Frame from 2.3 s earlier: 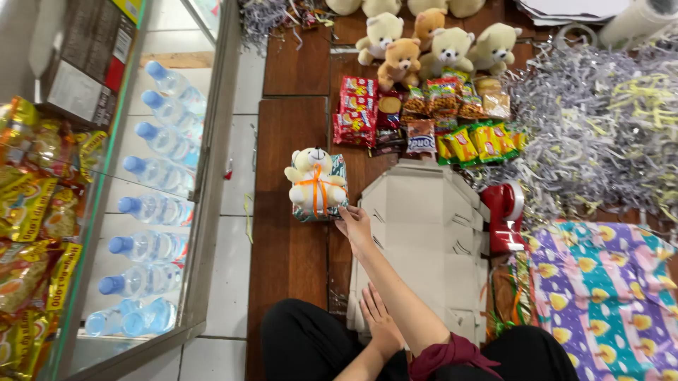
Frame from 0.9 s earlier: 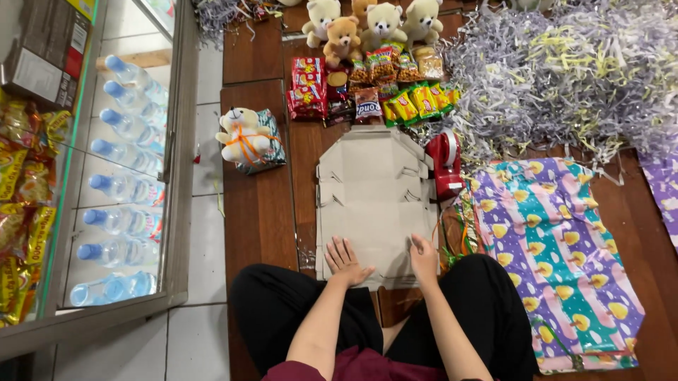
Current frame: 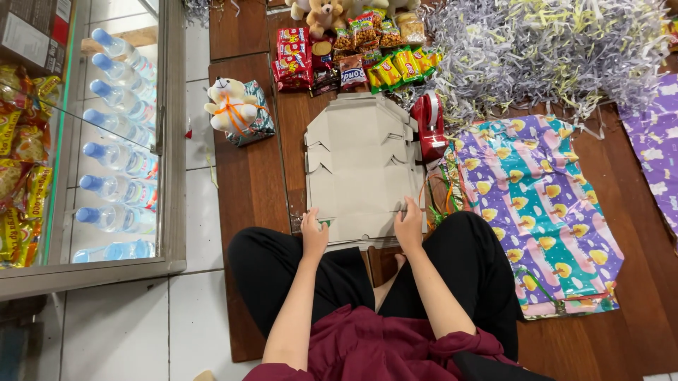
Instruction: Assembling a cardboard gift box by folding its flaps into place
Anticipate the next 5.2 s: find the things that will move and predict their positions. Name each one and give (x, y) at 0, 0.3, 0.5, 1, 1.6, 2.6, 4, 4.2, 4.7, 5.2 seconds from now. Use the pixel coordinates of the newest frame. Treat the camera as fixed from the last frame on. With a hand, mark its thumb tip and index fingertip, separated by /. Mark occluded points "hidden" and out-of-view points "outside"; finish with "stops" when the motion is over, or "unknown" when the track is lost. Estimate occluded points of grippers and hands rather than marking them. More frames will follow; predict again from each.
left hand: (325, 226)/(318, 210) (323, 223)/(315, 208) (329, 225)/(315, 209) (339, 231)/(328, 211) (338, 235)/(332, 212) (368, 228)/(346, 220) stops
right hand: (401, 214)/(406, 197) (405, 210)/(412, 198) (403, 205)/(411, 196) (402, 208)/(408, 208) (405, 221)/(410, 216) (379, 233)/(387, 208) (398, 220)/(410, 201) (399, 217)/(410, 195) (404, 203)/(413, 189) (401, 203)/(400, 197)

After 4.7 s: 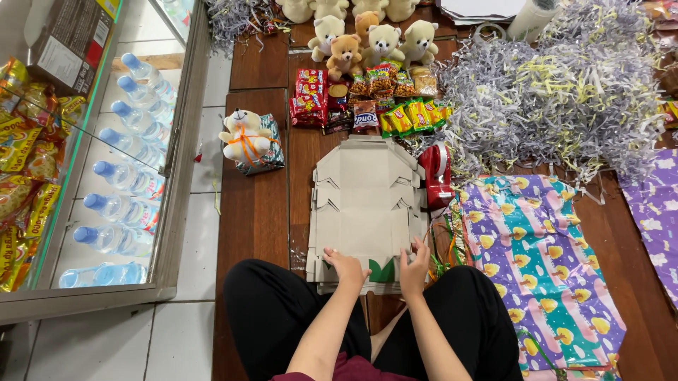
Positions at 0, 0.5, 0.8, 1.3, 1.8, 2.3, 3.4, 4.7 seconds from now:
left hand: (369, 271)/(345, 260) (369, 271)/(345, 260) (368, 271)/(345, 259) (365, 272)/(345, 259) (356, 265)/(343, 257) (366, 268)/(342, 258) (324, 257)/(322, 251) (343, 258)/(339, 263)
right hand: (404, 250)/(415, 237) (402, 249)/(401, 243) (395, 254)/(392, 240) (372, 264)/(373, 242) (366, 238)/(371, 220) (365, 231)/(372, 211) (354, 266)/(371, 242) (353, 271)/(372, 242)

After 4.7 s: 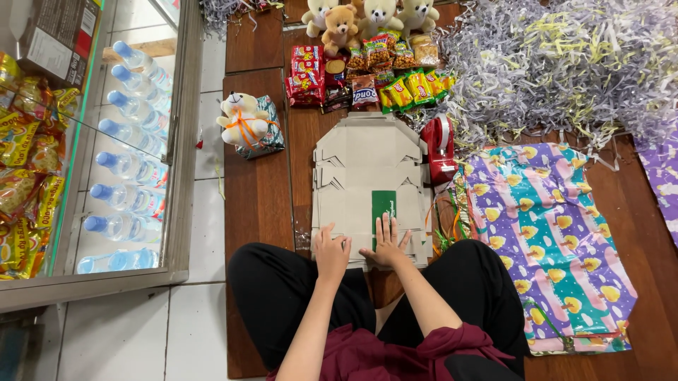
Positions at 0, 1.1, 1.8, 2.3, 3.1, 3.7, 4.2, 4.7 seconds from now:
left hand: (349, 236)/(345, 241) (353, 251)/(353, 231) (341, 228)/(327, 211) (335, 223)/(323, 212) (364, 232)/(359, 219) (379, 250)/(361, 227) stops
right hand: (359, 248)/(378, 220) (362, 248)/(377, 219) (361, 248)/(378, 220) (361, 248)/(378, 219) (361, 248)/(379, 219) (371, 249)/(380, 220) (377, 246)/(381, 220) (369, 244)/(381, 217)

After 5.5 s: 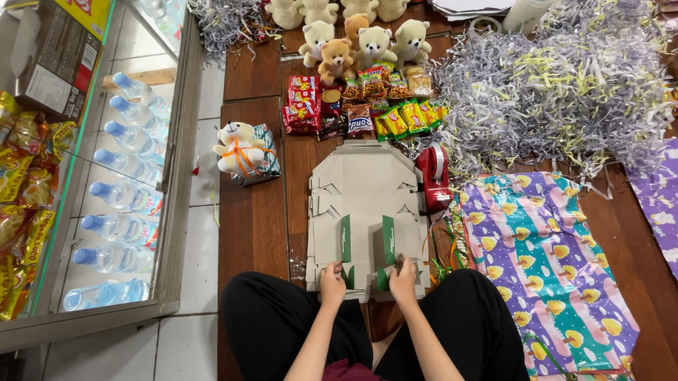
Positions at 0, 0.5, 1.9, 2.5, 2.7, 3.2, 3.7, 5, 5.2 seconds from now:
left hand: (338, 276)/(340, 264) (340, 263)/(339, 256) (359, 270)/(344, 241) (377, 270)/(357, 244) (377, 270)/(356, 244) (375, 270)/(355, 245) (376, 270)/(356, 245) (384, 295)/(356, 246) (381, 277)/(356, 247)
right hand: (392, 270)/(401, 254) (400, 257)/(399, 255) (382, 269)/(390, 257) (381, 275)/(387, 262) (383, 259)/(387, 255) (385, 232)/(392, 226) (379, 251)/(383, 222) (368, 251)/(383, 212) (368, 251)/(384, 213)

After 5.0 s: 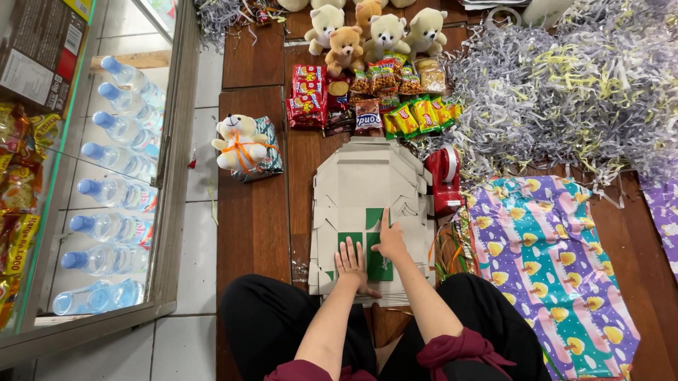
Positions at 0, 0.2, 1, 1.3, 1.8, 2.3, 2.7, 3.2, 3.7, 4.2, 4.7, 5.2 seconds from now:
left hand: (386, 295)/(358, 243) (382, 275)/(357, 244) (365, 265)/(354, 240) (356, 270)/(352, 240) (361, 281)/(353, 244) (359, 284)/(353, 242) (360, 288)/(354, 242) (333, 238)/(328, 222) (355, 236)/(340, 215) (366, 256)/(342, 220) stops
right hand: (371, 249)/(387, 209) (370, 249)/(387, 210) (357, 250)/(374, 229) (350, 250)/(373, 229) (353, 250)/(374, 230) (354, 250)/(375, 231) (356, 264)/(376, 231) (350, 263)/(375, 229) (351, 264)/(376, 229) (352, 265)/(374, 229) (351, 263)/(374, 227) (358, 255)/(372, 228)

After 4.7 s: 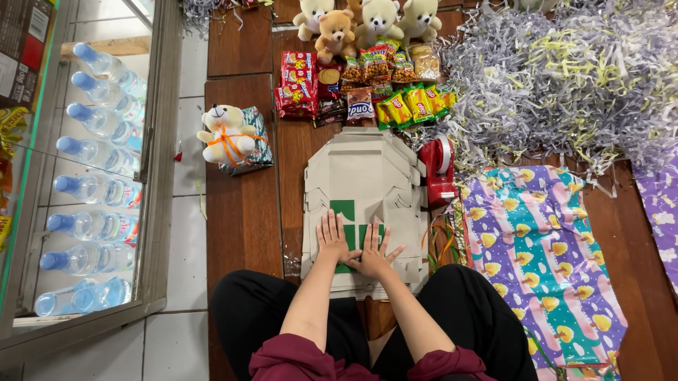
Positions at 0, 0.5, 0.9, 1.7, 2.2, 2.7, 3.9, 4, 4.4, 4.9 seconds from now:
right hand: (349, 262)/(371, 225) (356, 254)/(369, 226) (383, 238)/(392, 201) (374, 238)/(376, 202) (371, 241)/(376, 217) (382, 199)/(392, 189) (364, 217)/(376, 178) (365, 214)/(375, 177) (375, 207)/(376, 177) (366, 203)/(375, 171)

